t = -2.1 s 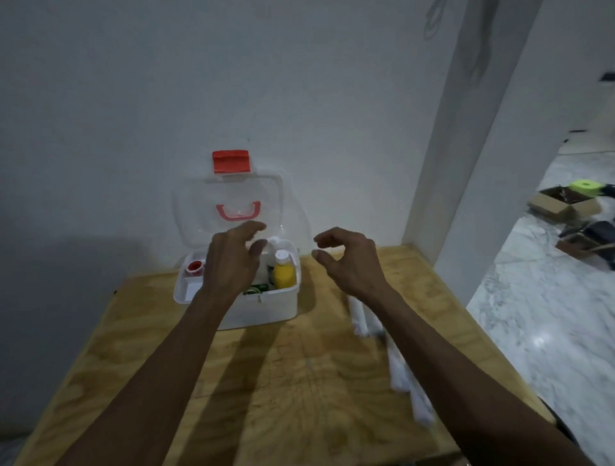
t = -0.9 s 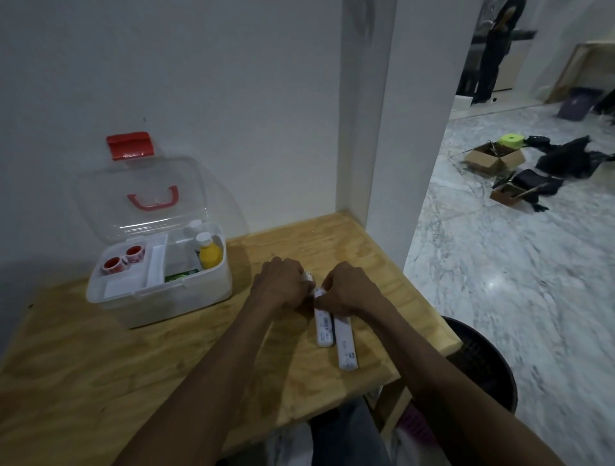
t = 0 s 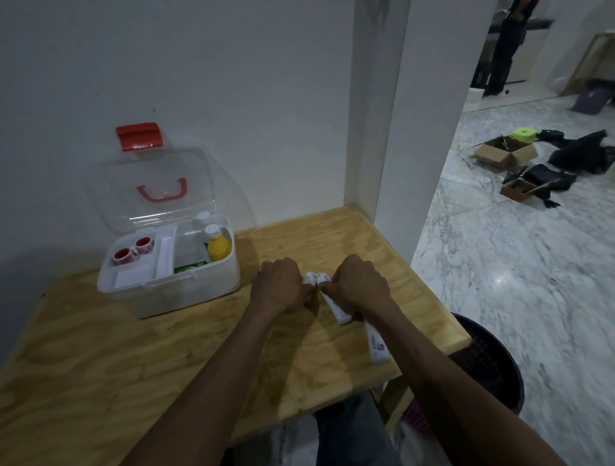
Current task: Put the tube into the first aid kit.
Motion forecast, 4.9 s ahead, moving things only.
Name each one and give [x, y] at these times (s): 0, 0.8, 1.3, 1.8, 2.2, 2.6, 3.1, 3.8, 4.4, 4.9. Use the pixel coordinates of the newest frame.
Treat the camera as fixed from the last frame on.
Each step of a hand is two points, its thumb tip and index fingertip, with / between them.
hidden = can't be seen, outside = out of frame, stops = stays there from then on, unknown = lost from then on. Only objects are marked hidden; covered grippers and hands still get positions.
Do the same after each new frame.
long white wrapped roll: [288, 278] [288, 278] [288, 278] [288, 278] [288, 278] [288, 278] [285, 283] [281, 290] [284, 290] [265, 250]
short white wrapped roll: [309, 282] [262, 237] [106, 253] [134, 263] [141, 266] [144, 269] [138, 271] [129, 274] stops
long white wrapped roll: [334, 302] [288, 249] [152, 248] [151, 263] [155, 260] [154, 260] [162, 245] stops
long white wrapped roll: [375, 338] [375, 338] [375, 338] [375, 338] [375, 338] [375, 338] [375, 338] [384, 345] [377, 331] [298, 269]
left hand: [315, 279]/[297, 293] [263, 235]/[260, 238] [101, 248]/[99, 257] [122, 258]/[117, 262] [122, 262]/[116, 256] [124, 263]/[115, 257] [145, 249]/[135, 241] [292, 262]/[272, 251] [289, 273]/[283, 258] [270, 239]/[262, 219]
right hand: [316, 281]/[337, 283] [282, 228]/[286, 242] [140, 225]/[155, 246] [146, 232]/[168, 234] [153, 241]/[168, 237] [152, 240]/[166, 236] [185, 233]/[194, 227] [357, 297]/[373, 283] [355, 304]/[361, 286] [296, 238]/[304, 219]

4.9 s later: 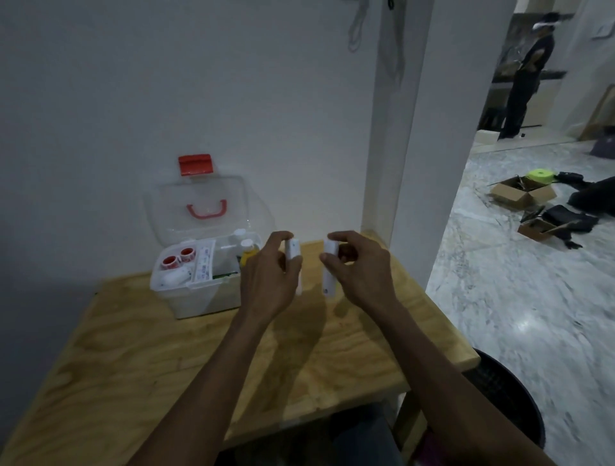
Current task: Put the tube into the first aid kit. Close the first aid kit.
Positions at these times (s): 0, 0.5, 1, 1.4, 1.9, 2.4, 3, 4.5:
long white wrapped roll: [294, 261] [215, 233] [234, 251] [239, 257] [244, 265] stops
long white wrapped roll: [329, 267] [244, 229] [249, 242] [249, 252] [251, 261] stops
left hand: [300, 251]/[293, 235] [215, 224]/[205, 207] [236, 248]/[228, 234] [241, 254]/[234, 245] [240, 257]/[237, 255] [239, 258]/[237, 254] [237, 253]/[229, 244] [170, 175]/[174, 176]
right hand: [322, 252]/[329, 236] [244, 219]/[248, 202] [247, 238]/[249, 224] [248, 250]/[249, 239] [249, 254]/[253, 248] [249, 256]/[253, 250] [248, 246]/[254, 236] [209, 162]/[211, 174]

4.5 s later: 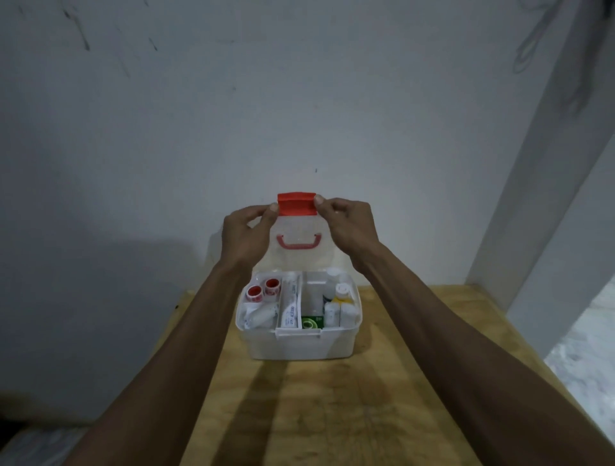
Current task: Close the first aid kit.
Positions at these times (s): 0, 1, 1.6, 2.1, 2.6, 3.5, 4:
clear first aid kit lid with red handle and latch: [297, 238] [297, 306] [298, 309] [298, 309] [297, 301] [294, 281] [296, 286]
left hand: [275, 204]/[276, 204] [284, 319]/[282, 308] [293, 334]/[274, 291] [291, 332]/[275, 294] [287, 317]/[267, 282] [285, 299]/[265, 269] [282, 331]/[262, 301]
right hand: [318, 194]/[315, 205] [318, 320]/[316, 318] [306, 333]/[319, 290] [307, 336]/[320, 294] [305, 320]/[324, 277] [301, 298]/[318, 263] [347, 346]/[362, 307]

